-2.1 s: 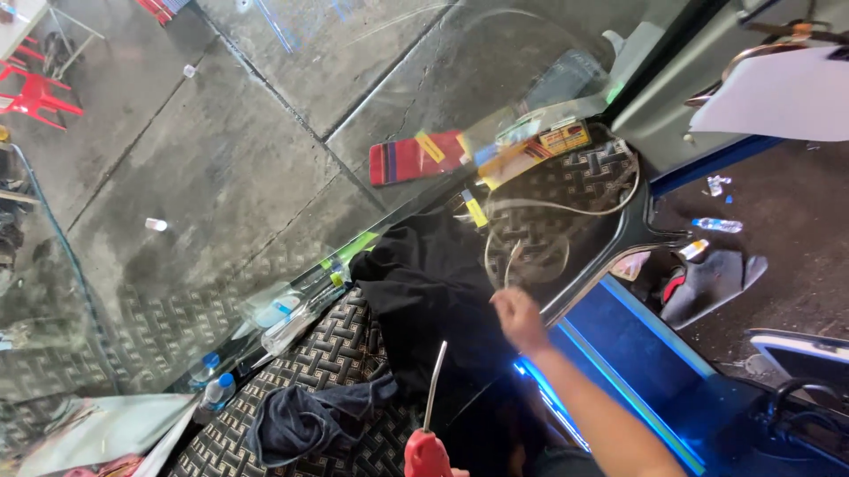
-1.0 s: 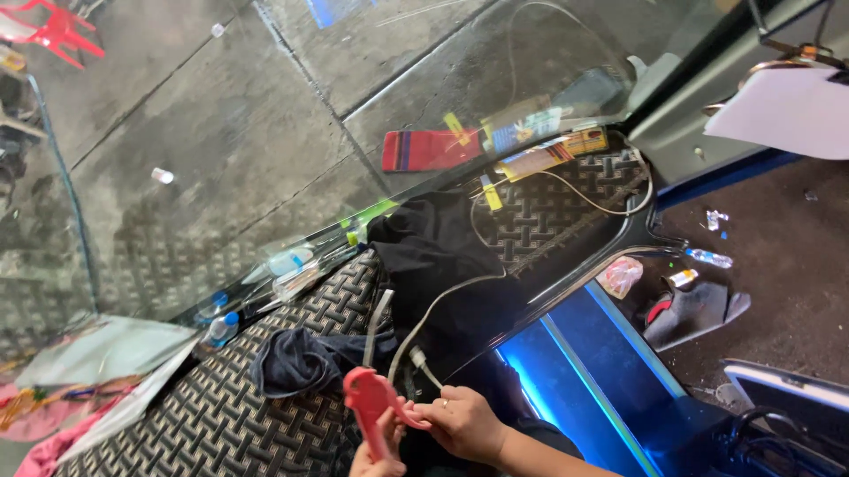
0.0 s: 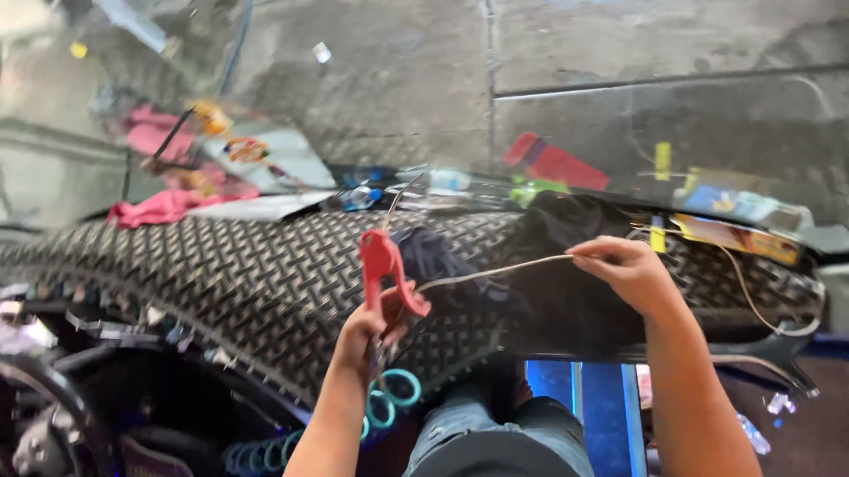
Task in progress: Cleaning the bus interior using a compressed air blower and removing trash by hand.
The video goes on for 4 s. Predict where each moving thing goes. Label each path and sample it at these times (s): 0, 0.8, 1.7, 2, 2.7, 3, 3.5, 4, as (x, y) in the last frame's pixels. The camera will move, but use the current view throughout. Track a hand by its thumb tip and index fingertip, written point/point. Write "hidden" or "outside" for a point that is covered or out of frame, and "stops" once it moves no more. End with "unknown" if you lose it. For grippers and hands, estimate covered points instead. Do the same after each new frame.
red air blow gun: (378, 265) (357, 246) (367, 243) stops
white charging cable: (497, 270) (508, 235) (457, 251) (461, 249) (481, 281) (488, 318) (422, 324) (451, 306)
teal coiled air hose: (389, 397) (388, 333) (353, 337) stops
left hand: (377, 322)/(409, 287) (364, 251)/(371, 256) (204, 241)/(205, 259) (209, 245)/(213, 247) (479, 326)/(483, 330) (468, 348)/(461, 367) (367, 234)/(392, 215) (396, 261)/(421, 261)
right hand: (578, 262)/(574, 255) (554, 241)/(555, 236) (594, 245)/(588, 246) (588, 252)/(582, 267) (545, 268)/(526, 293) (467, 316)/(481, 286) (445, 360)/(438, 357) (465, 354)/(465, 352)

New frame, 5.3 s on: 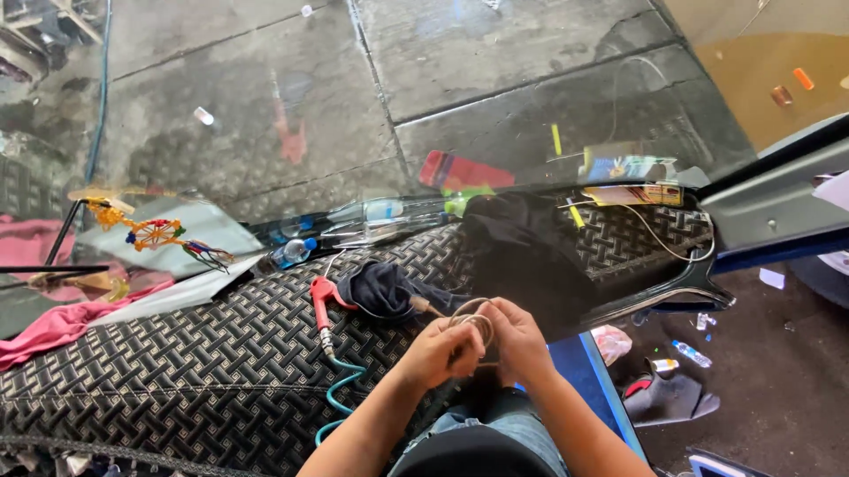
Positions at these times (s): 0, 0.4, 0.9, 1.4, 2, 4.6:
white charging cable: (471, 329) (475, 330) (490, 331) (513, 305) (567, 276) (598, 196)
black cloth: (524, 258) (524, 258) (524, 258) (524, 258) (524, 258) (507, 261)
left hand: (468, 326)/(475, 355) (473, 324)/(468, 325) (477, 331)/(482, 316) (497, 308)/(475, 276) (517, 274)/(501, 247) unknown
right hand: (485, 310)/(475, 318) (490, 326)/(479, 334) (506, 321)/(497, 323) (531, 321)/(537, 291) (574, 301)/(575, 296) (550, 274)/(557, 278)

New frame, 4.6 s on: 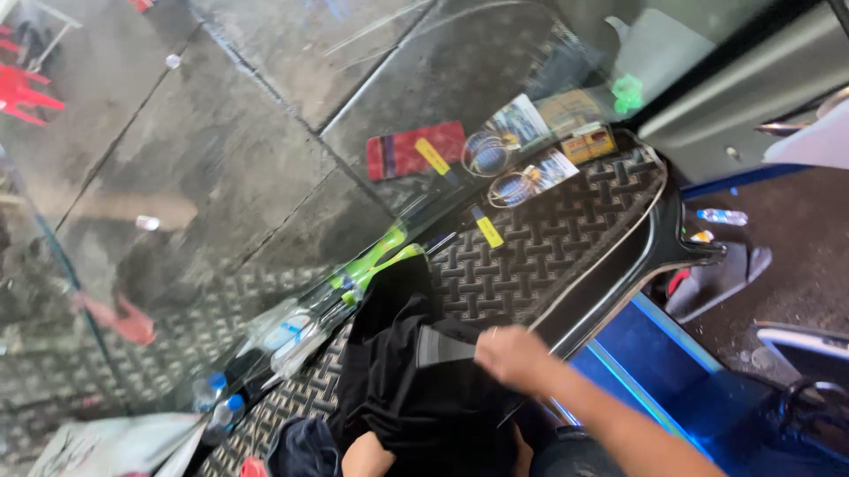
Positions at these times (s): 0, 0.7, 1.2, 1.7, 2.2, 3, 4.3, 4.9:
red air blow gun: (252, 468) (252, 468) (252, 468) outside outside (581, 468) outside outside
black cloth: (414, 378) (432, 364) (492, 431) (510, 222) stops
right hand: (477, 357)/(488, 354) (489, 272)/(504, 212) (515, 430)/(495, 391) (442, 345)/(433, 287) outside/(351, 459) (564, 470)/(571, 459) outside outside

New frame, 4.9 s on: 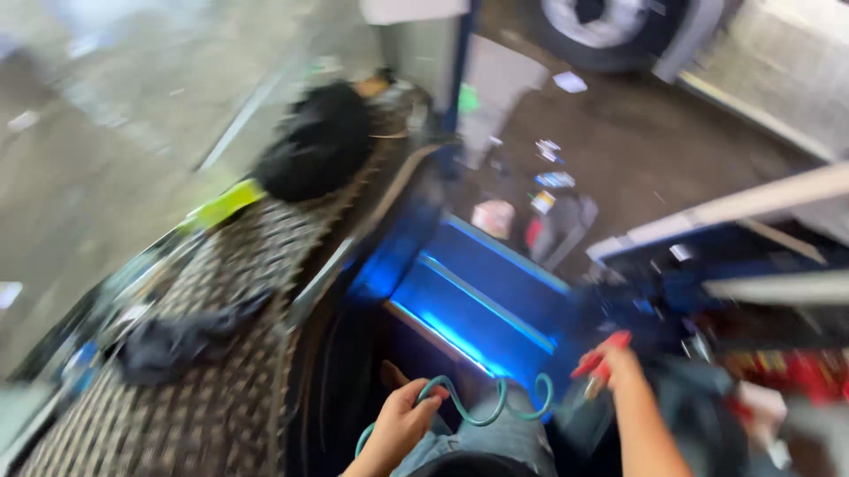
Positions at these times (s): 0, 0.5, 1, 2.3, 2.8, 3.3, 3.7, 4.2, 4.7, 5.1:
red air blow gun: (605, 355) (363, 391) outside outside outside outside outside outside outside outside
teal coiled air hose: (458, 397) outside outside outside outside outside outside outside outside outside
left hand: (439, 399)/(445, 399) (320, 458)/(330, 458) outside outside outside outside outside outside outside outside
right hand: (595, 351)/(598, 352) (394, 380)/(375, 359) (237, 463)/(195, 449) outside outside outside outside outside outside outside

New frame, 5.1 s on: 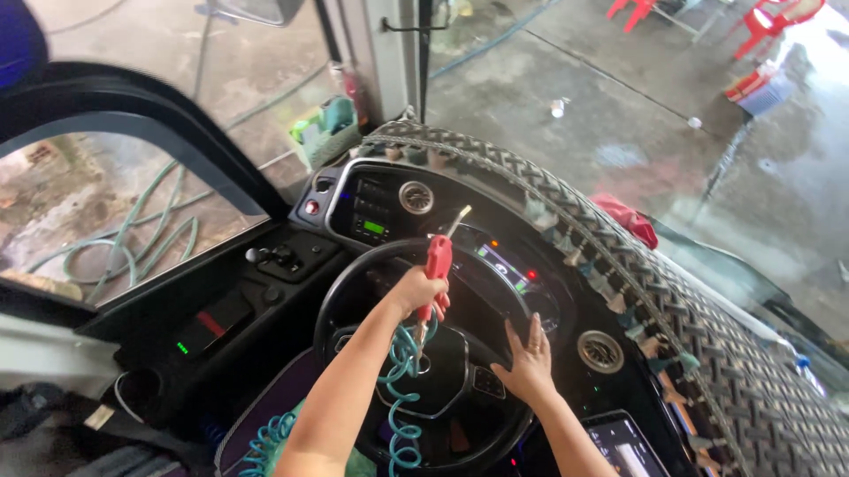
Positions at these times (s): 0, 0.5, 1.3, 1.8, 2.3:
red air blow gun: (438, 262) (486, 339) (488, 316) (396, 345) (370, 390)
teal coiled air hose: (401, 397) (418, 419) (421, 416) (401, 445) outside
left hand: (443, 284)/(446, 288) (475, 357)/(478, 353) (480, 336)/(482, 331) (392, 371)/(395, 371) (366, 431)/(371, 425)

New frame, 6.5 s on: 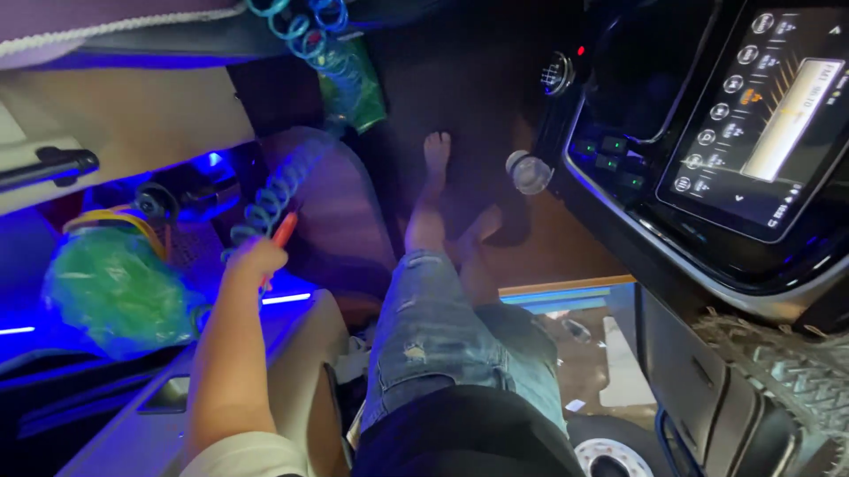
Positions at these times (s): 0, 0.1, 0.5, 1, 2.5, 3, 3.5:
red air blow gun: (283, 235) (287, 253) (344, 261) (328, 226) (417, 215) (458, 210) (463, 226)
teal coiled air hose: (299, 166) (302, 158) (369, 134) (338, 51) (411, 159) (467, 220) (456, 243)
clear plastic cup: (528, 172) (528, 172) (528, 172) (528, 172) outside outside outside
left hand: (278, 259)/(275, 265) (283, 279)/(280, 284) (337, 285)/(333, 284) (322, 251)/(326, 239) (395, 237)/(393, 232) (427, 231)/(430, 224) (421, 255)/(423, 246)

